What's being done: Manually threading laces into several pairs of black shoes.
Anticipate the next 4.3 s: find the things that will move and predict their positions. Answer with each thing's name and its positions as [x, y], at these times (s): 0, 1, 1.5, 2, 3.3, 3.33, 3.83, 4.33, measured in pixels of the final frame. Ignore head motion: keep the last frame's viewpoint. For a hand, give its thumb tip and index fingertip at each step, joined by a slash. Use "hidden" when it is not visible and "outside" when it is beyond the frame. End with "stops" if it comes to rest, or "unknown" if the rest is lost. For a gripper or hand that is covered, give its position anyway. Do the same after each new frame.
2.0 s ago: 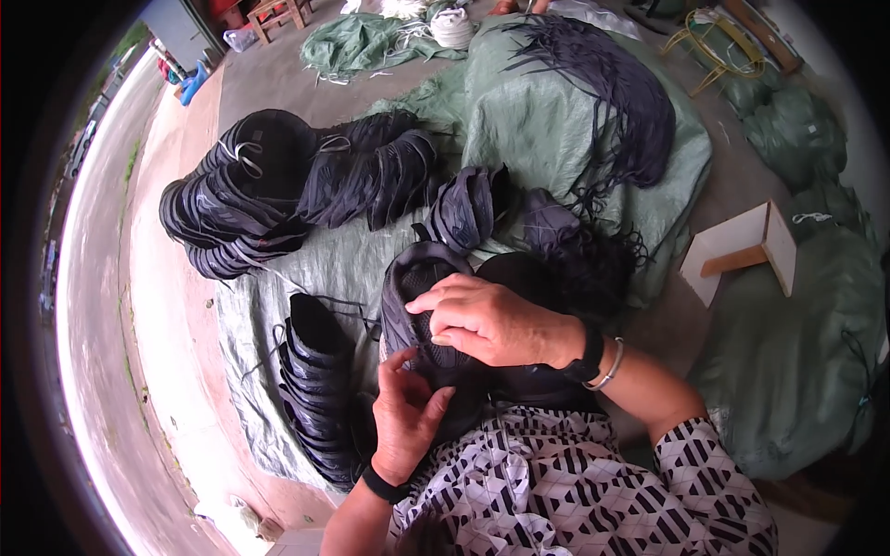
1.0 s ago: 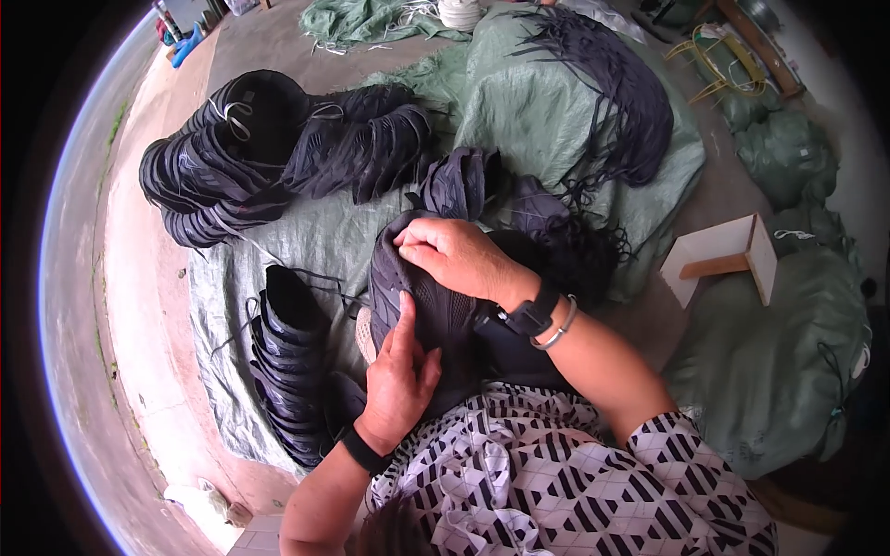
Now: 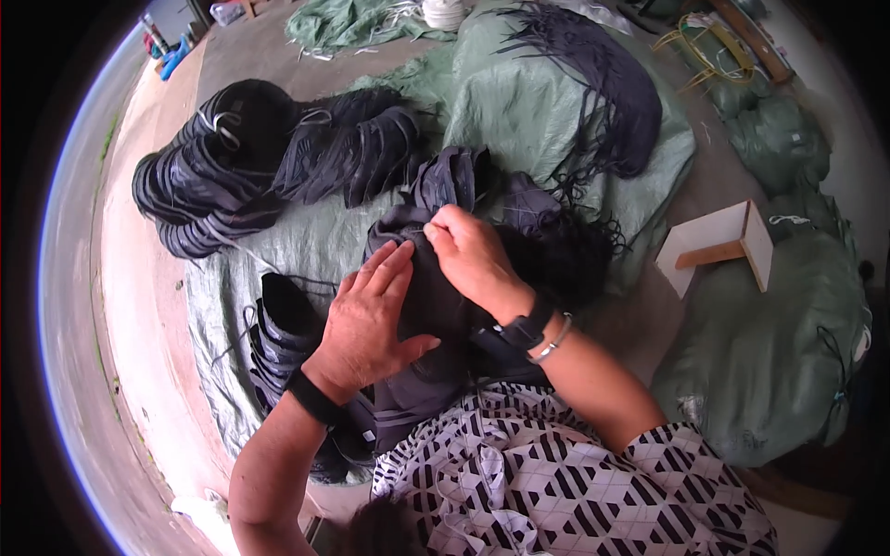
black mesh shoe upper: [421, 299] [418, 309] [420, 309] [422, 308] [416, 314] [416, 314] [413, 311] [408, 319]
dark flat shoelace: hidden [466, 354] [467, 358] [470, 364] [466, 357] [466, 357] [430, 325] [410, 332]
left hand: [420, 347]/[408, 263] [415, 331]/[404, 299] [414, 330]/[402, 298] [415, 330]/[402, 299] [411, 348]/[417, 325] [410, 348]/[417, 325] [412, 341]/[420, 322] [229, 346]/[231, 339]
right hand: [432, 230]/[437, 232] [457, 329]/[463, 323] [452, 327]/[455, 321] [458, 332]/[464, 329] [457, 333]/[461, 332] [456, 332]/[460, 332] [441, 328]/[442, 327] [522, 372]/[542, 364]

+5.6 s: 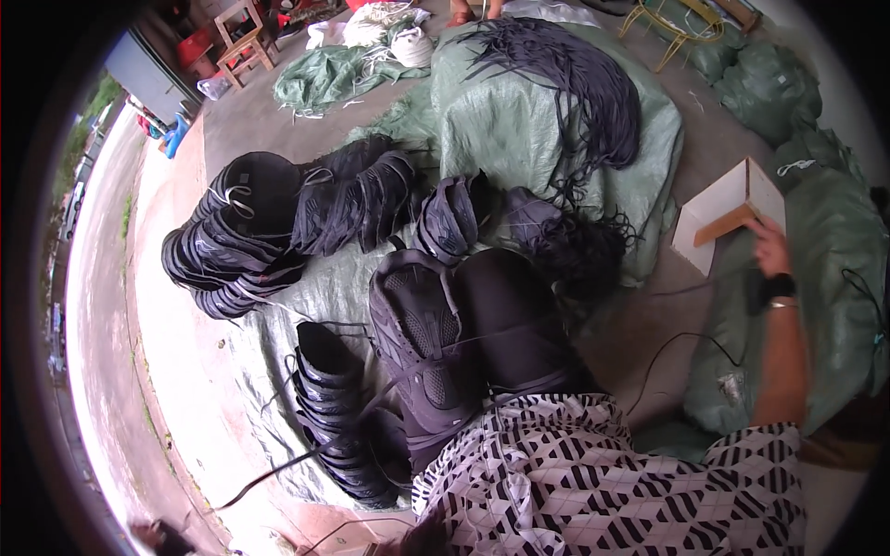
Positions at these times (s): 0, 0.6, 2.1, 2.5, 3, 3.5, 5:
black mesh shoe upper: [424, 343] [430, 335] [429, 327] [430, 327] [431, 325] [428, 329] [420, 332]
dark flat shoelace: [434, 356] [459, 346] [461, 355] [467, 348] [465, 357] [445, 342] hidden
left hand: [204, 421]/[206, 410] [445, 335]/[443, 330] [446, 348]/[447, 343] [456, 358]/[454, 341] [454, 358]/[452, 343] [427, 342]/[431, 333] [442, 336]/[436, 339]
right hand: [772, 233]/[770, 219] [476, 355]/[479, 352] [460, 352]/[459, 357] [469, 347]/[474, 355] [467, 357]/[468, 361] [461, 355]/[464, 344] [464, 360]/[448, 339]

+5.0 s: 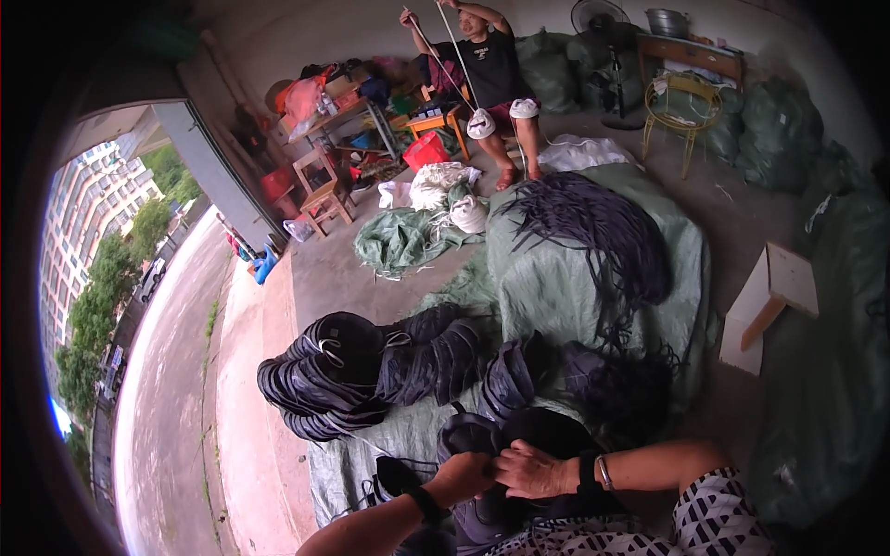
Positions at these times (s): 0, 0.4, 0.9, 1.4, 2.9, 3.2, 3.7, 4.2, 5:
dark flat shoelace: hidden hidden hidden hidden [484, 454] [477, 459] [506, 478] [504, 475] [451, 470]
left hand: [492, 475]/[488, 477] [491, 476]/[490, 476] [494, 480]/[488, 477] [495, 481]/[490, 479] [461, 448]/[475, 453] [454, 457]/[471, 455] [494, 486]/[493, 485] [488, 484]/[488, 484] [460, 472]/[462, 472]
right hand: [510, 494]/[497, 477] [510, 496]/[499, 478] [510, 496]/[499, 479] [509, 495]/[497, 480] [514, 492]/[507, 478] [516, 495]/[508, 481] [520, 492]/[513, 483] [521, 481]/[521, 469] [477, 479]/[470, 465]

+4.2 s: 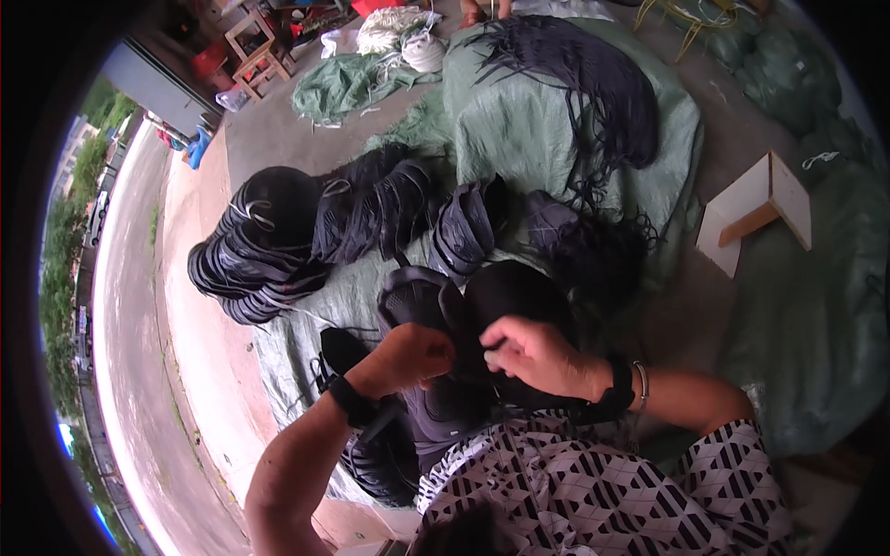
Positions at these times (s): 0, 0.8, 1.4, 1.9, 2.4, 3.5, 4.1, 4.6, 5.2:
dark flat shoelace: [466, 354] [400, 349] hidden hidden [377, 321] [473, 344] [455, 333] [418, 316] [508, 331]
left hand: [446, 366]/[445, 365] [411, 351]/[413, 351] [412, 356]/[408, 368] [433, 354]/[431, 368] [343, 307]/[354, 307] [390, 306]/[397, 310] [376, 305]/[380, 308] [399, 339]/[408, 341] [387, 368]/[404, 372]
right hand: [487, 363]/[486, 346] [433, 362]/[422, 342] [438, 370]/[422, 346] [442, 366]/[432, 332] [465, 359]/[456, 353] [449, 304]/[449, 301] [439, 294]/[432, 285] [425, 306]/[419, 299] [711, 95]/[707, 99]

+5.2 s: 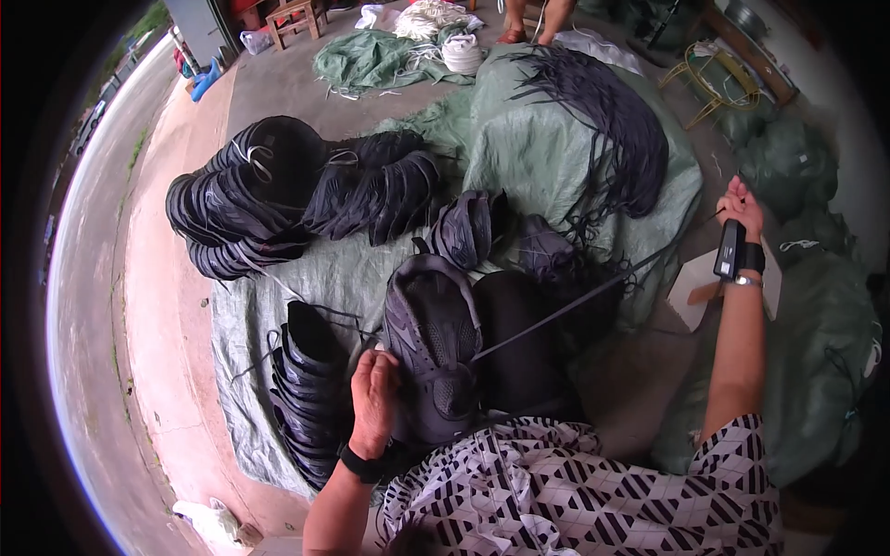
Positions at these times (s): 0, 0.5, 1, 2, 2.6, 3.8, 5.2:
black mesh shoe upper: [434, 345] [434, 345] [433, 349] [445, 349] [444, 332] [451, 326] [435, 348]
dark flat shoelace: [515, 338] [476, 380] [435, 371] [447, 361] [435, 352] [459, 277] [466, 281]
left hand: [379, 353]/[394, 361] [394, 362]/[402, 360] [432, 391]/[427, 396] [439, 373]/[436, 378] [435, 370]/[426, 359] [455, 366]/[439, 347] [465, 391]/[429, 323]
right hand: [730, 173]/[726, 175] [492, 391]/[499, 398] [432, 346]/[445, 367] [457, 358]/[450, 371] [439, 362]/[454, 374] [460, 233]/[466, 223] [505, 133]/[493, 145]

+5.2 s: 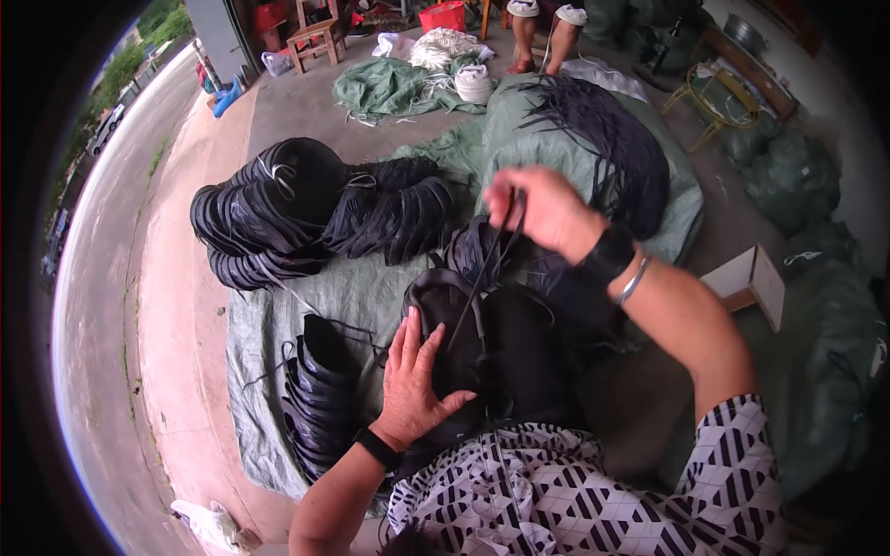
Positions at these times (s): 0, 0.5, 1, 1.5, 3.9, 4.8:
dark flat shoelace: [476, 292] [505, 295] [541, 300] [481, 353] [458, 302] [515, 290]
left hand: [472, 397]/[441, 330] [465, 379]/[445, 344] [504, 337]/[509, 342] [418, 371]/[418, 354] [458, 398]/[452, 376] [434, 351]/[437, 326]

